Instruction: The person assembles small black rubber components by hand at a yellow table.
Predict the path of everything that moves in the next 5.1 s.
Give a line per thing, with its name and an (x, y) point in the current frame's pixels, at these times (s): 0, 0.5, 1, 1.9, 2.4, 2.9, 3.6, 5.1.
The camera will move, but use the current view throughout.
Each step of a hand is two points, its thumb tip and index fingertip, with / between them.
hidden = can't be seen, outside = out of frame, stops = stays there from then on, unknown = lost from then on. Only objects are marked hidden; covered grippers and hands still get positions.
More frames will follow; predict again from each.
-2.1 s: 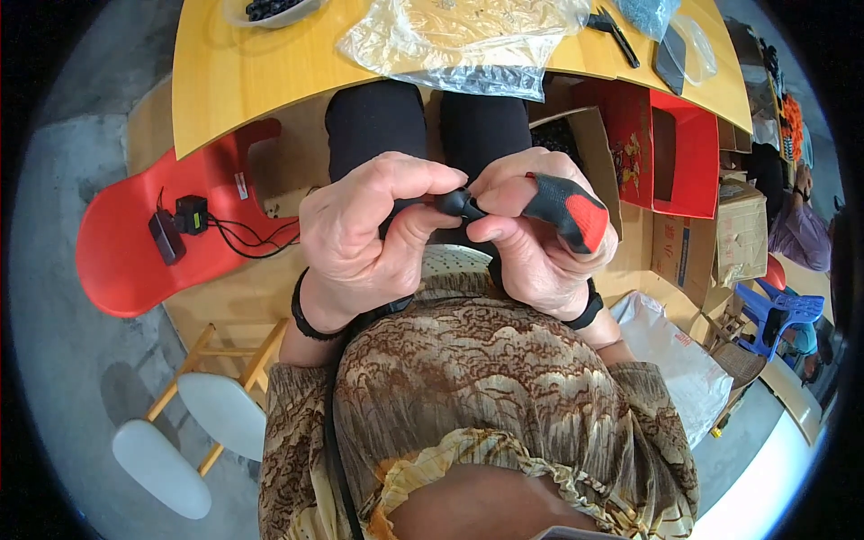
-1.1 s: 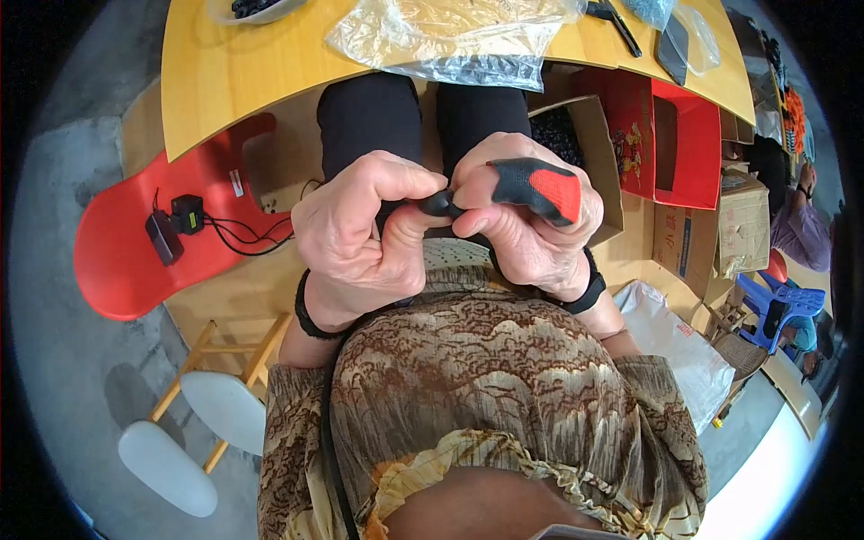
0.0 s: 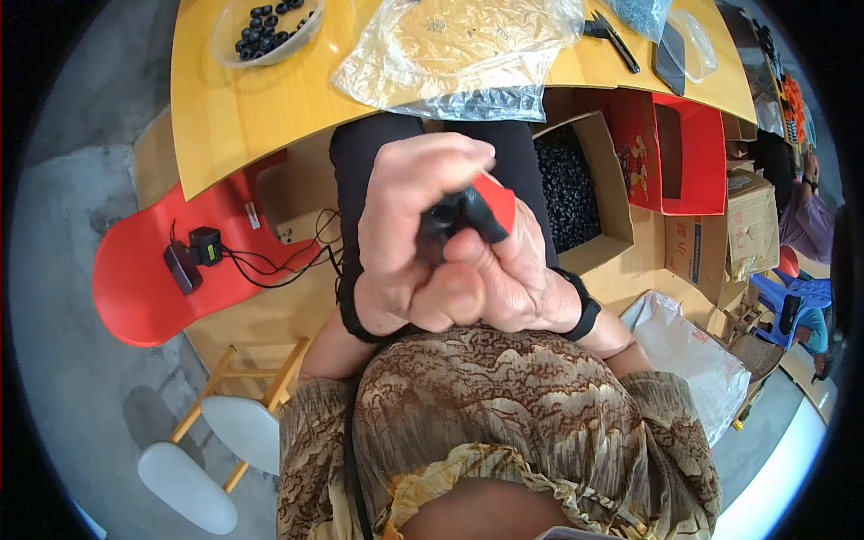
round black cord-lock shell: (441, 216) (436, 167) (596, 171) hidden hidden hidden hidden hidden
left hand: (489, 283)/(481, 171) (506, 174)/(489, 113) (343, 168)/(416, 129) (392, 248)/(385, 158) (417, 217)/(392, 184) (376, 180)/(356, 162) (272, 39)/(263, 29) (346, 68)/(369, 52)
right hand: (439, 252)/(438, 216) (451, 189)/(443, 176) (615, 167)/(585, 158) (599, 335)/(599, 234) outside (527, 461)/(484, 395) (537, 425)/(509, 371) (511, 54)/(518, 47)

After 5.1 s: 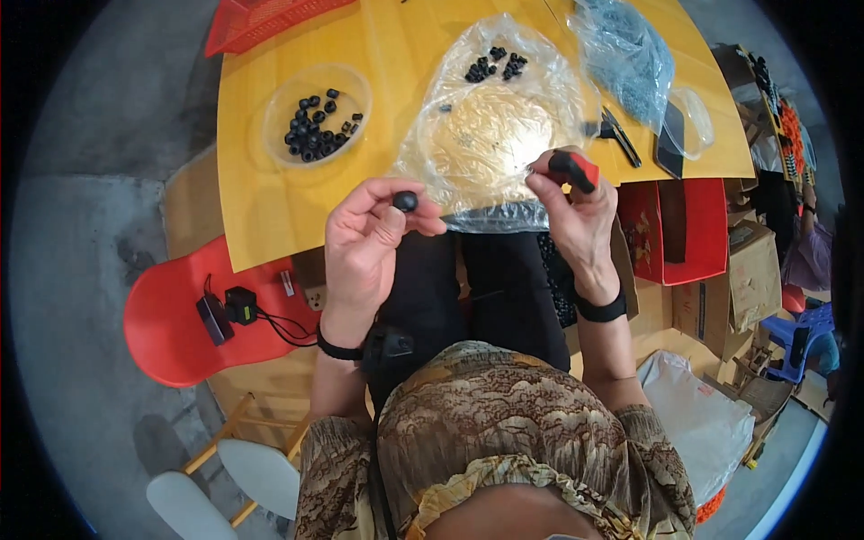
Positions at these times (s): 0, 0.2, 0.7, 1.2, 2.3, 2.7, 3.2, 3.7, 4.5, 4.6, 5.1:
round black cord-lock shell: (405, 201) (439, 235) (437, 267) (462, 295) (451, 303) (452, 284) (424, 253) (426, 247) (439, 294) (447, 303) (455, 328)
small metal spring: (529, 171) (494, 245) (474, 284) (473, 293) hidden hidden (427, 252) (429, 246) (443, 293) (450, 301) (459, 327)
small black plunger insert: hidden hidden hidden hidden hidden hidden hidden hidden (479, 283) (479, 283) (497, 315)
left hand: (401, 208)/(418, 188) (428, 243)/(447, 220) (420, 275)/(449, 253) (462, 304)/(460, 278) (449, 308)/(448, 279) (454, 295)/(454, 276) (419, 255)/(430, 243) (423, 247)/(432, 239) (439, 299)/(442, 276) (446, 311)/(447, 287) (455, 338)/(458, 313)
right hand: (531, 180)/(538, 173) (501, 255)/(514, 243) (485, 293)/(495, 285) (480, 301)/(491, 296) (475, 310)/(481, 306) (470, 300)/(472, 293) (516, 136)/(521, 118) (500, 72)/(507, 66) (472, 297)/(478, 279) (474, 297)/(474, 282) (491, 325)/(496, 304)

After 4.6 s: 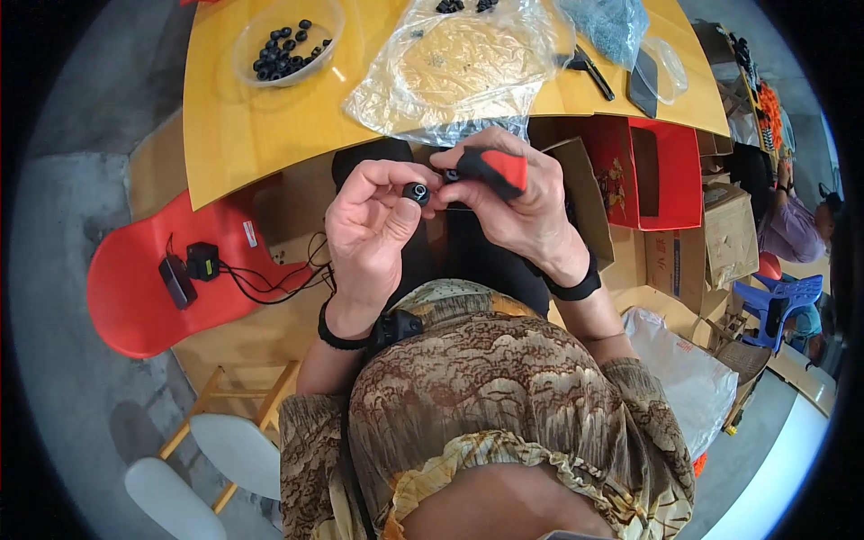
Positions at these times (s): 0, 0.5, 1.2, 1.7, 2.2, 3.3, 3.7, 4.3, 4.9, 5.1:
round black cord-lock shell: (416, 193) (426, 217) (442, 248) (448, 252) (451, 251) (452, 251) (450, 260) (456, 260) stops
small metal spring: (420, 190) (431, 216) (450, 247) (457, 252) hidden hidden hidden hidden hidden hidden
small black plunger insert: (451, 175) (473, 205) (474, 248) (474, 251) (475, 250) (473, 254) (470, 264) (474, 265) hidden hidden
left hand: (416, 199)/(415, 178) (427, 226)/(429, 203) (446, 257)/(441, 230) (455, 259)/(445, 236) (458, 253)/(448, 237) (458, 244)/(451, 237) (469, 261)/(447, 247) (469, 256)/(449, 251) (467, 252)/(453, 250) (464, 252)/(453, 244)
right hand: (445, 194)/(445, 172) (467, 218)/(471, 190) (470, 261)/(482, 240) (466, 273)/(483, 247) (473, 265)/(484, 248) (474, 269)/(479, 245) (466, 286)/(479, 263) (475, 285)/(482, 261) (468, 272)/(479, 259) (469, 271)/(480, 260)

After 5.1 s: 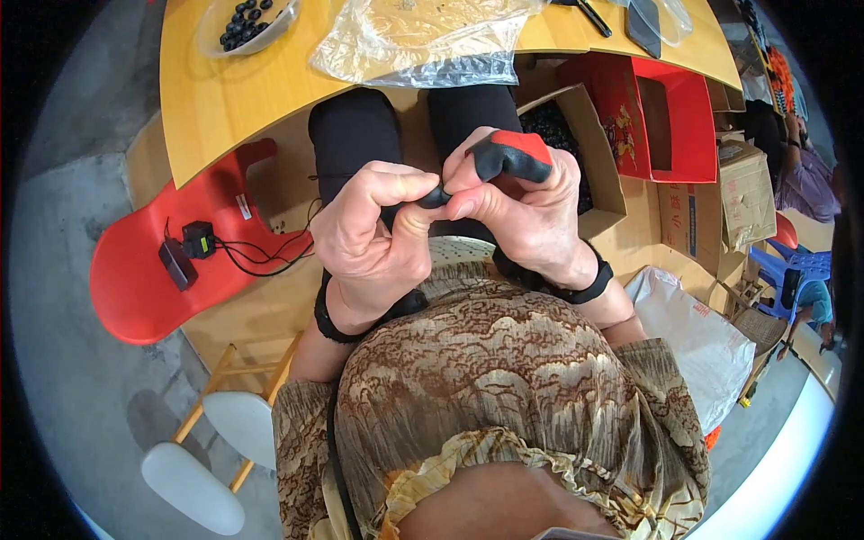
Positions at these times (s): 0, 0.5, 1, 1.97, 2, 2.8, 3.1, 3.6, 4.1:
round black cord-lock shell: (433, 197) (424, 188) (411, 195) (419, 197) (419, 197) (419, 204) (422, 204) (416, 174) (578, 156)
left hand: (440, 190)/(424, 181) (440, 185)/(425, 176) (443, 193)/(427, 178) (424, 210)/(433, 181) (424, 209)/(432, 180) (419, 216)/(420, 186) (419, 216)/(422, 189) (420, 185)/(413, 160) (443, 165)/(425, 103)
right hand: (443, 210)/(456, 197) (433, 204)/(448, 184) (417, 202)/(413, 191) (422, 209)/(412, 189) (421, 209)/(411, 188) (449, 212)/(449, 200) (448, 208)/(449, 198) (441, 179)/(445, 171) (587, 161)/(573, 156)

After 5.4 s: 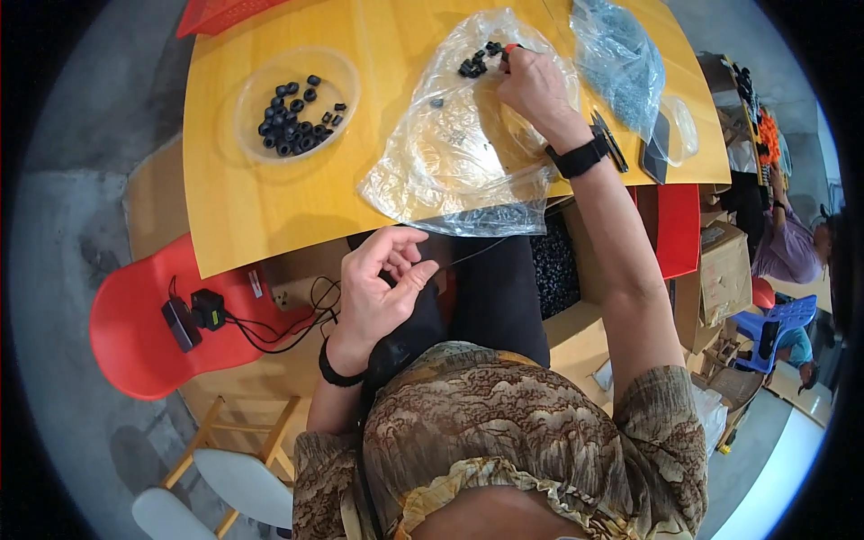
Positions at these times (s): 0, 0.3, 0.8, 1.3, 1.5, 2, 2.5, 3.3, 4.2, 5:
left hand: (430, 263)/(421, 240) (482, 359)/(489, 344) (362, 130)/(370, 122) (337, 105)/(343, 101) (333, 106)/(342, 100) (336, 110)/(336, 103) (338, 105)/(338, 98) (306, 122)/(318, 107) (324, 122)/(330, 113) (464, 287)/(458, 259)
right hand: (504, 74)/(506, 66) (497, 108)/(501, 103) (507, 144)/(514, 142) (460, 137)/(459, 133) (457, 137)/(457, 128) (481, 124)/(479, 118) (493, 138)/(481, 138) (490, 183)/(483, 182) (499, 191)/(492, 186) (499, 289)/(504, 270)

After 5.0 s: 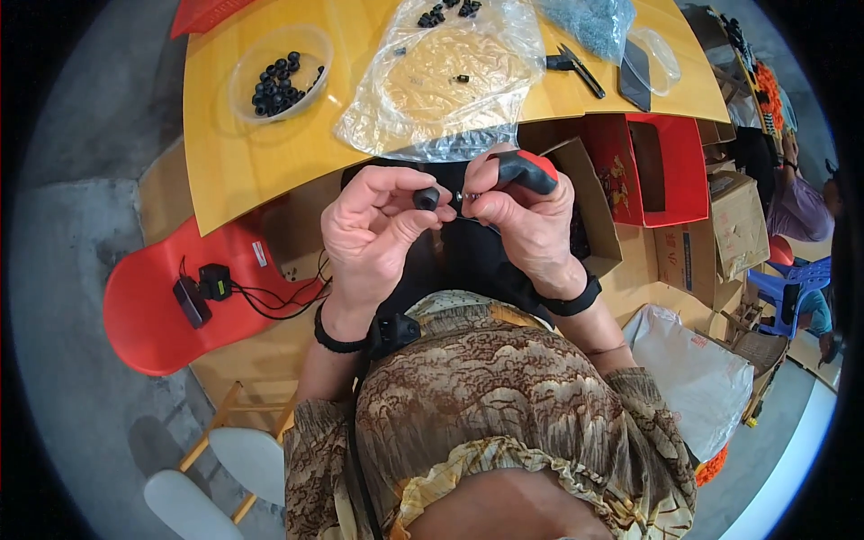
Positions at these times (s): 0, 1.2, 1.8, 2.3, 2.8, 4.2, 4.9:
round black cord-lock shell: (427, 198) (417, 211) (389, 190) (402, 201) (417, 221) (422, 223) (426, 229)
small metal spring: (466, 197) hidden (393, 189) (407, 199) (423, 220) hidden hidden
small black plunger insert: (462, 78) (462, 78) (462, 79) (440, 170) (439, 225) (433, 226) (434, 233)
left hand: (435, 211)/(424, 181) (426, 222)/(416, 199) (387, 193)/(388, 177) (409, 205)/(403, 187) (422, 226)/(414, 207) (423, 225)/(418, 212) (425, 227)/(423, 216)
right hand: (472, 207)/(475, 188) (430, 234)/(443, 216) (469, 86)/(477, 77) (448, 177)/(449, 157) (441, 242)/(447, 216) (439, 236)/(443, 222) (439, 234)/(445, 229)

